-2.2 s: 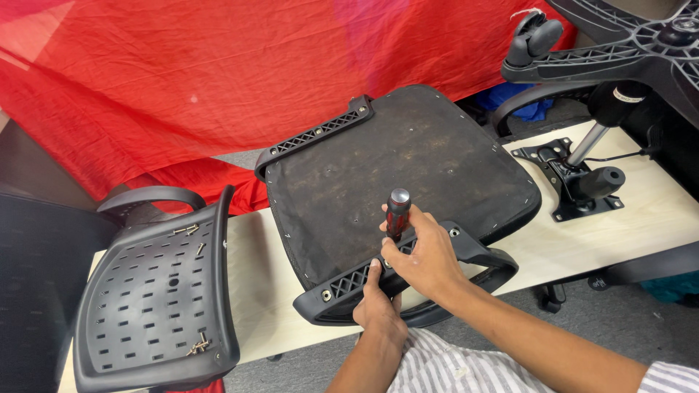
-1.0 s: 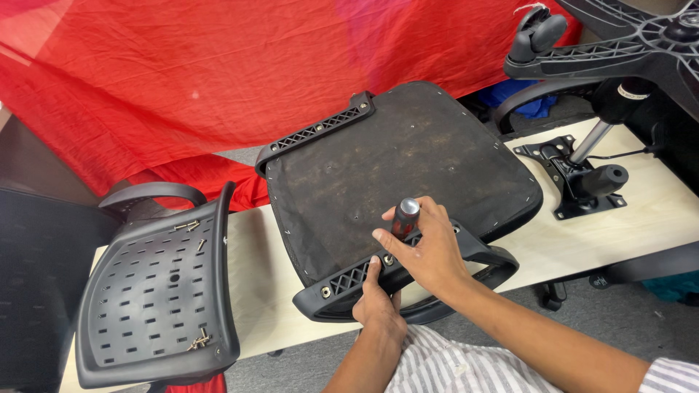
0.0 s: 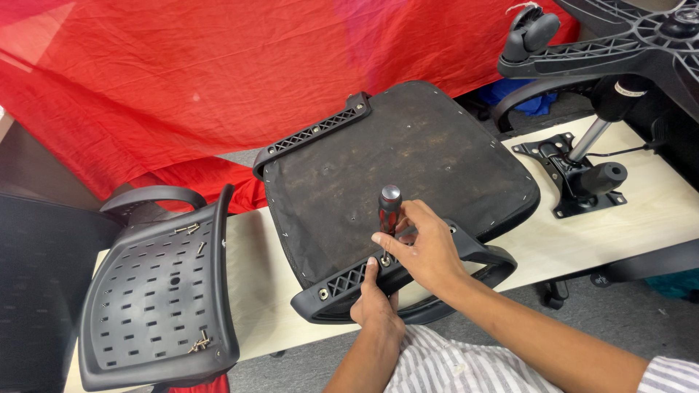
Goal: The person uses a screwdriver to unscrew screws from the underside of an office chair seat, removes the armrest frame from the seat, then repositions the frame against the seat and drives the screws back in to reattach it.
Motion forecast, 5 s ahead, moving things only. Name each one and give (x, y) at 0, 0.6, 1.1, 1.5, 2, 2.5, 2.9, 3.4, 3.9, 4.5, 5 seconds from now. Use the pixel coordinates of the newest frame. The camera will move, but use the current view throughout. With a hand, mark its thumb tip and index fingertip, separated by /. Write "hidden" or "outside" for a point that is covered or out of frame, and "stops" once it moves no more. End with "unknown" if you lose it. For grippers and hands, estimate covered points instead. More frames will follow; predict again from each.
right hand: (375, 239)/(388, 220) (379, 238)/(386, 220) (374, 240)/(388, 216) (384, 240)/(385, 215) (372, 248)/(387, 218) (377, 244)/(383, 214) (376, 245)/(387, 216) (372, 245)/(387, 209) (391, 233)/(396, 206) (387, 239)/(385, 208) (373, 240)/(385, 209)

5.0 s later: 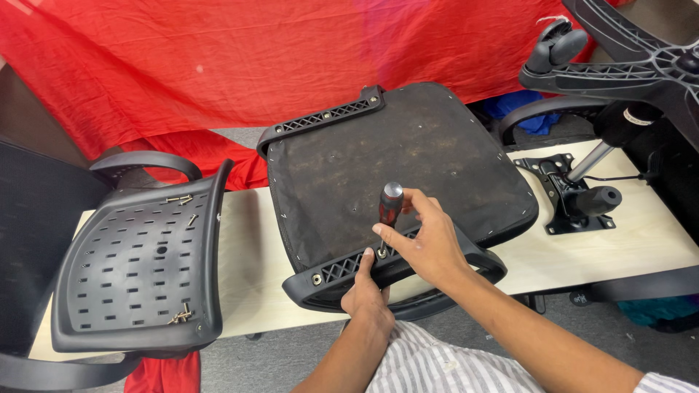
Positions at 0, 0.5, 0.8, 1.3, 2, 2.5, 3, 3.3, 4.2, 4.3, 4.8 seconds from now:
red and black screwdriver: (389, 210) (398, 207) (425, 195) (378, 232) (376, 235) (375, 235) (377, 234) (377, 236) (364, 238) (362, 238) (355, 244)
black plastic armrest frame: (395, 270) (394, 270) (395, 269) (395, 273) (394, 273) (394, 273) (395, 274) (392, 275) (383, 278) (382, 278) (375, 283)
left hand: (369, 251)/(379, 266) (368, 250)/(375, 266) (368, 250)/(375, 269) (365, 249)/(373, 267) (365, 252)/(374, 273) (366, 253)/(375, 275) (358, 252)/(374, 275) (317, 280)/(351, 278) (348, 283)/(348, 286) (348, 277)/(349, 289) (344, 275)/(356, 277)
right hand: (378, 231)/(392, 201) (388, 227)/(390, 198) (405, 203)/(411, 182) (375, 252)/(384, 245) (375, 252)/(380, 251) (378, 269)/(385, 254) (380, 264)/(386, 252) (379, 264)/(386, 252) (364, 263)/(374, 253) (361, 265)/(371, 255) (354, 271)/(367, 264)

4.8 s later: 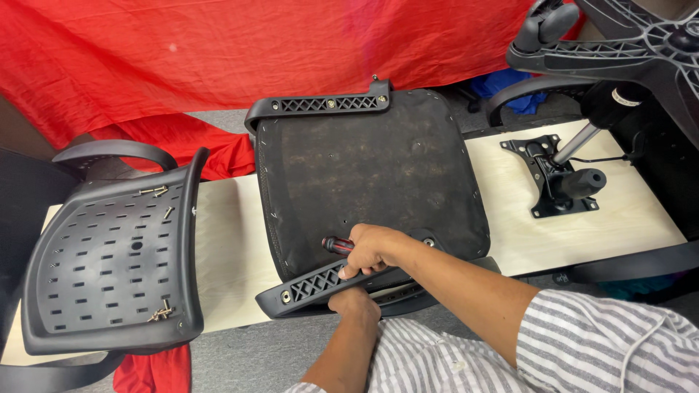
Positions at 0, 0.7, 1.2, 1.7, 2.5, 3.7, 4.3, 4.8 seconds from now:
red and black screwdriver: (344, 247) (336, 267) (345, 267) (340, 268) (388, 219) (324, 206) (257, 201) (245, 206)
black plastic armrest frame: (366, 284) (360, 297) (367, 300) (346, 308) (370, 254) (321, 256) (281, 238) (279, 228)
small metal screw: (375, 267) (375, 267) (375, 267) (375, 267) (375, 267) (283, 226) (202, 229) (212, 237)
left hand: (334, 275)/(346, 274) (314, 278)/(340, 264) (316, 280)/(342, 266) (349, 280)/(355, 284) (364, 253)/(343, 231) (289, 224)/(283, 220) (206, 224)/(214, 225) (213, 240)/(225, 241)
right hand: (344, 276)/(358, 267) (344, 296)/(360, 288) (357, 297)/(367, 287) (343, 301)/(353, 284) (362, 209)/(375, 217) (297, 213)/(296, 211) (238, 206)/(240, 211) (230, 213)/(235, 219)

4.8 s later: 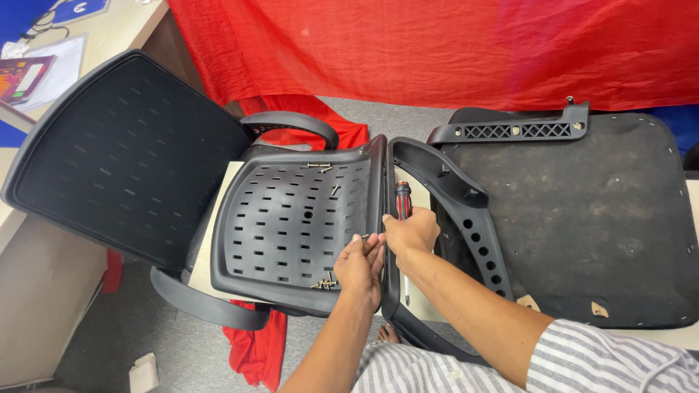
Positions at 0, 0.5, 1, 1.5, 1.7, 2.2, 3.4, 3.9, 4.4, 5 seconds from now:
red and black screwdriver: (404, 213) (392, 214) (400, 215) (420, 211) (437, 210) (528, 255) outside outside outside outside
black plastic armrest frame: (437, 242) (429, 237) (431, 237) (441, 240) (444, 239) (460, 256) outside outside outside outside
small metal screw: (365, 237) (353, 246) (326, 258) stops
left hand: (355, 236)/(364, 239) (346, 250)/(369, 248) (363, 217)/(371, 231) (407, 236)/(389, 219) (412, 240)/(391, 213) (414, 254)/(394, 224) (618, 193)/(579, 143) (696, 187)/(649, 139) outside/(693, 121) outside/(698, 153)
right hand: (387, 217)/(393, 225) (378, 217)/(386, 222) (388, 215)/(394, 227) (405, 208)/(404, 215) (420, 212)/(420, 215) (512, 251)/(516, 255) outside outside outside outside

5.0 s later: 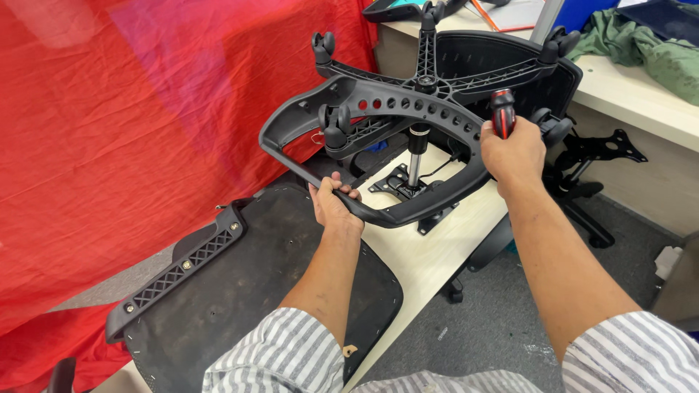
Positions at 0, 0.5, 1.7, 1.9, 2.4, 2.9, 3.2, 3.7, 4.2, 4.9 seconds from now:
red and black screwdriver: (505, 122) (490, 133) (387, 247) (374, 267) (353, 335) (358, 346) (352, 357) (342, 369) (349, 367) (354, 375)
black plastic armrest frame: (377, 151) (383, 142) (357, 159) stops
black padded chair seat: (262, 300) (262, 300) (262, 300) (262, 300) (234, 297) (237, 296) (238, 294) (238, 290) (239, 290) (221, 309)
left hand: (338, 182)/(315, 175) (356, 182)/(346, 191) (234, 335)/(219, 345) (204, 369)/(181, 391) (165, 334)/(138, 333) (177, 290)/(145, 268) (185, 279)/(152, 261) (171, 296)/(159, 277) (161, 303)/(151, 287) (141, 319)/(130, 306)
right hand: (485, 123)/(496, 132) (466, 138)/(471, 144) (357, 248)/(369, 251) (348, 266)/(359, 265) (330, 315)/(348, 334) (342, 328)/(358, 352) (343, 333)/(345, 355) (337, 338)/(338, 362) (346, 334)/(346, 355) (345, 335)/(349, 358)

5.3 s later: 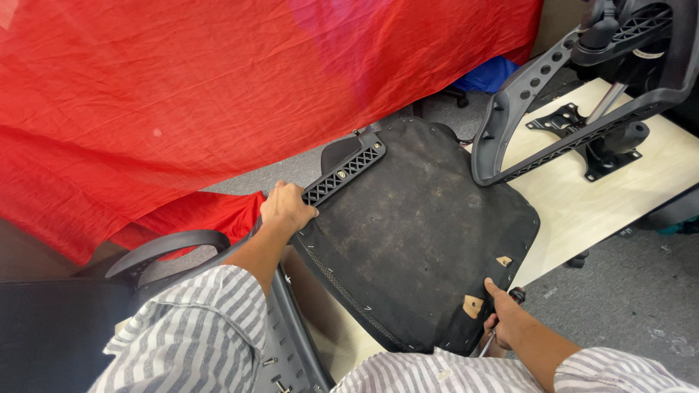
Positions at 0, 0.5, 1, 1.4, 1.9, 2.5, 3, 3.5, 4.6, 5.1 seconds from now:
red and black screwdriver: (502, 317) (529, 297) (539, 293) (555, 282) (586, 280) (569, 248) (578, 178) (559, 122) (532, 104) (523, 110)
black padded chair seat: (415, 231) (416, 238) (416, 237) (419, 237) (430, 229) (430, 230) (457, 220) (481, 205) (455, 193) (440, 211)
left hand: (315, 215)/(305, 200) (318, 190)/(305, 168) (320, 180)/(306, 165) (322, 179)/(306, 165) (325, 192)/(300, 184) (319, 214)/(300, 214) (346, 273)/(323, 269) (367, 299)/(359, 324) (382, 260)/(387, 267) (390, 269)/(396, 267)
right hand: (487, 276)/(492, 304) (503, 276)/(505, 303) (516, 275)/(514, 301) (530, 269)/(502, 278) (568, 260)/(529, 268) (537, 243)/(520, 254) (546, 184)/(535, 198) (535, 140)/(532, 151) (516, 120)/(520, 120) (515, 118)/(525, 120)

